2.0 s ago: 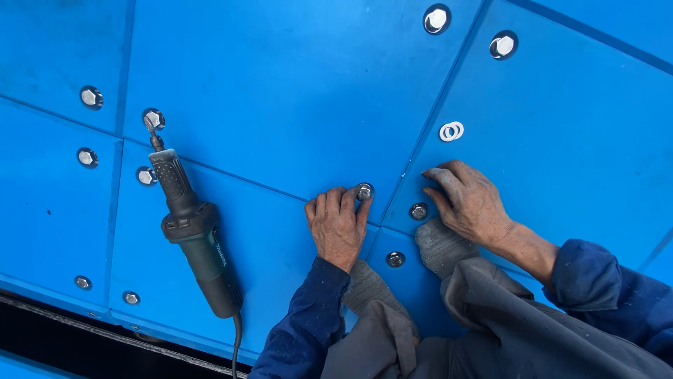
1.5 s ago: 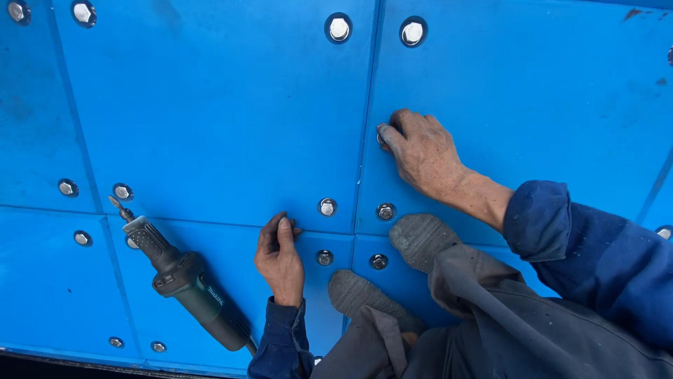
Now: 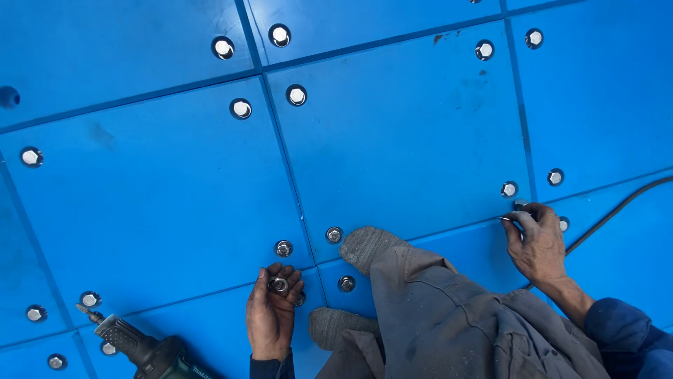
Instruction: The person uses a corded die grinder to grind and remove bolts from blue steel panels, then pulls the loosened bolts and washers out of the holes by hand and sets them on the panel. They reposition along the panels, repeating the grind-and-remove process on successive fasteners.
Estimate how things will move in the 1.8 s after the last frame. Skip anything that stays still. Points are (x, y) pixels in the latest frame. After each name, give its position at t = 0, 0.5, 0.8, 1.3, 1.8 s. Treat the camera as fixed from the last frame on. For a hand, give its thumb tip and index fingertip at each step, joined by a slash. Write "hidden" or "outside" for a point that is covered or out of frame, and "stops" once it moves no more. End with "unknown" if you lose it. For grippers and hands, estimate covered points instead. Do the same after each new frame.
pair of silver washers: (278, 284) (309, 284) (289, 296) (242, 303) (207, 308)
single silver washer: (506, 219) (402, 202) hidden hidden hidden
silver hex bolt: (520, 207) hidden hidden hidden (159, 241)
left hand: (260, 273)/(281, 267) (283, 269)/(314, 261) (262, 279)/(294, 261) (243, 267)/(251, 257) (201, 316)/(213, 307)
right hand: (505, 228)/(511, 219) (411, 205)/(412, 197) (296, 278)/(288, 273) (192, 301)/(190, 298) (160, 251)/(160, 248)

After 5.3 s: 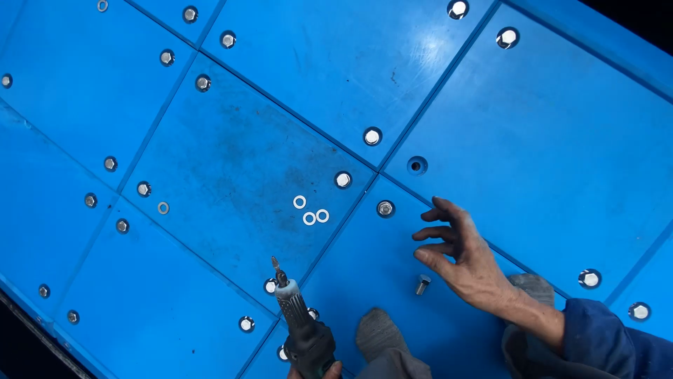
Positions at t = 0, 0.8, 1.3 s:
green and black corded die grinder: hidden (345, 143) (384, 233)
right hand: (443, 225)/(462, 178) (387, 156)/(360, 102) (412, 147)/(386, 175)

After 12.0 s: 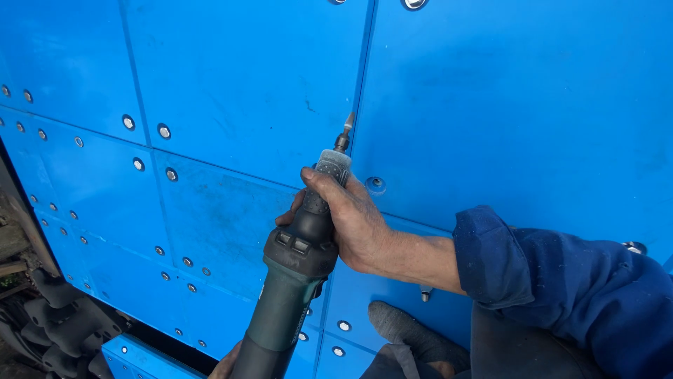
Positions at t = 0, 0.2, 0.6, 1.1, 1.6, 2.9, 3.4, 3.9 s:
green and black corded die grinder: (299, 258) (304, 240) (311, 258) (305, 289) (351, 291) (351, 248) (357, 243) (359, 246)
right hand: (305, 178)/(305, 189) (290, 154)/(298, 154) (265, 196)/(279, 185) (245, 252)/(257, 217) (345, 234)/(343, 251) (358, 193)/(355, 211) (364, 189)/(359, 211) (366, 194)/(361, 215)

